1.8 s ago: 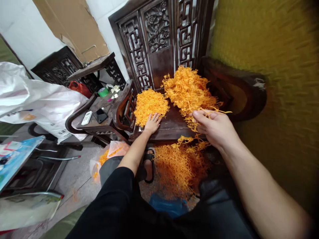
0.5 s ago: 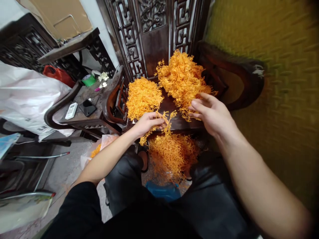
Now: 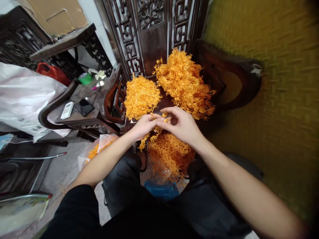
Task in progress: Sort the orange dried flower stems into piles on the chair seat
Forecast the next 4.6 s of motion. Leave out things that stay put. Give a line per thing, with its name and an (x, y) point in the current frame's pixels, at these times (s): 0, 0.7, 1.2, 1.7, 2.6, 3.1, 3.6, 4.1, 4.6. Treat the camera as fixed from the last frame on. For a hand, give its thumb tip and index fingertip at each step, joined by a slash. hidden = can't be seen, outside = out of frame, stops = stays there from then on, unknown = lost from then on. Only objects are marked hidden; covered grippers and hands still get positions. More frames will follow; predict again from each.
orange branching flower stem: (156, 127) (156, 130) (139, 121) (146, 122) (132, 122) (143, 122) (137, 118) (118, 109) (138, 119)
left hand: (166, 120)/(165, 123) (172, 125)/(165, 132) (154, 111)/(152, 118) (163, 124)/(154, 119) (156, 123)/(148, 121) (160, 118)/(150, 118) (154, 113)/(146, 111) (140, 102)/(127, 109) (158, 110)/(142, 113)
right hand: (158, 122)/(159, 111) (161, 120)/(162, 119) (171, 114)/(169, 113) (163, 116)/(166, 120) unknown

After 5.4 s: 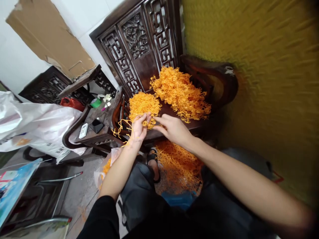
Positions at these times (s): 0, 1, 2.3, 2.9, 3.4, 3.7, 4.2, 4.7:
orange branching flower stem: (136, 125) (160, 144) (155, 125) (154, 126) (160, 129) (156, 125) (157, 125) (154, 128)
left hand: (147, 114)/(142, 117) (165, 139)/(167, 132) (152, 115)/(147, 117) (146, 113)/(142, 115) (158, 117)/(158, 125) (140, 108)/(141, 117) (156, 117)/(154, 126) (161, 123)/(159, 125)
right hand: (154, 127)/(152, 119) (169, 135)/(169, 138) unknown

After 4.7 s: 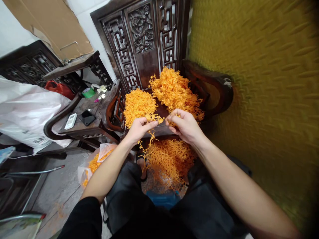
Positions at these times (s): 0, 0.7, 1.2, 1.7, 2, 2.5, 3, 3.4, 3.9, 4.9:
orange branching flower stem: (151, 127) (149, 137) (139, 147) (144, 157) (149, 171) (147, 171) (158, 135) (166, 150) hidden hidden
left hand: (159, 123)/(156, 125) (164, 133)/(156, 135) (159, 139)/(151, 141) (153, 146)/(150, 151) (152, 163)/(153, 164) (155, 153)/(153, 157) (157, 138)/(161, 138) (161, 148)/(163, 147) (163, 132)/(166, 131) unknown
right hand: (167, 119)/(171, 117) (161, 124)/(159, 122) (171, 116)/(172, 119) (145, 136)/(148, 138) (144, 108)/(148, 106) (126, 114)/(129, 106) (148, 97)/(147, 84) (170, 116)/(169, 111) (184, 115)/(188, 108) (188, 86)/(188, 87)

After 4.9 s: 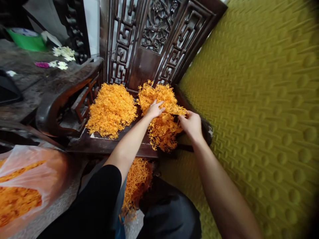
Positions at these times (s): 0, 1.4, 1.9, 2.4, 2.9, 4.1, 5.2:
orange branching flower stem: (174, 110) (128, 179) (127, 169) (125, 158) (129, 170) hidden (104, 164)
right hand: (180, 116)/(178, 115) (136, 162)/(139, 154) (145, 150)/(150, 133) (153, 138)/(149, 138) (160, 163)/(160, 149) unknown

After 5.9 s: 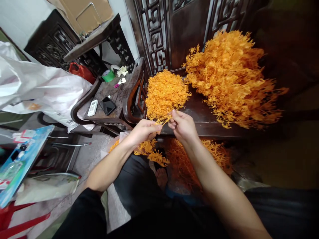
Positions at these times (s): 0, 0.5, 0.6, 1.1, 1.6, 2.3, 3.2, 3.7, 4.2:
orange branching flower stem: (151, 141) (158, 131) (159, 129) (163, 136) (162, 134) (157, 134) (151, 146) (162, 135) (159, 132)
left hand: (164, 128)/(156, 136) (161, 121)/(155, 117) (163, 126)/(160, 118) (169, 128)/(171, 118) (166, 126)/(167, 124) (162, 126)/(160, 119) (159, 126)/(156, 114) (160, 124)/(156, 107) (165, 126)/(159, 104)
right hand: (176, 105)/(176, 113) (168, 118)/(164, 120) (161, 123)/(163, 122) (170, 121)/(169, 115) (173, 120)/(172, 121) (169, 122)/(167, 123) (256, 112)/(246, 122) (177, 125)/(178, 138) (166, 128)/(166, 123)

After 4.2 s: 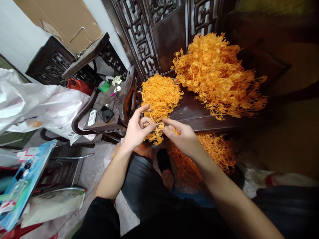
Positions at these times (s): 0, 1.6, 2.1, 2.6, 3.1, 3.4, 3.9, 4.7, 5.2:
orange branching flower stem: (155, 131) (151, 132) (152, 121) (152, 122) (145, 121) (150, 122) (152, 126) (132, 115) (148, 123)
left hand: (158, 125)/(150, 106) (155, 128)/(146, 106) (158, 120)/(138, 103) (162, 122)/(141, 104) (144, 114)/(127, 100) (148, 118)/(132, 102) (153, 123)/(140, 104) (142, 112)/(122, 98) (132, 116)/(131, 102)
right hand: (160, 127)/(160, 122) (217, 100)/(207, 106) (153, 137)/(156, 142) (157, 131)/(157, 137) (169, 126)/(164, 122) (176, 118)/(175, 123) (167, 125)/(163, 121) (162, 129)/(165, 137) (155, 133)/(150, 141)

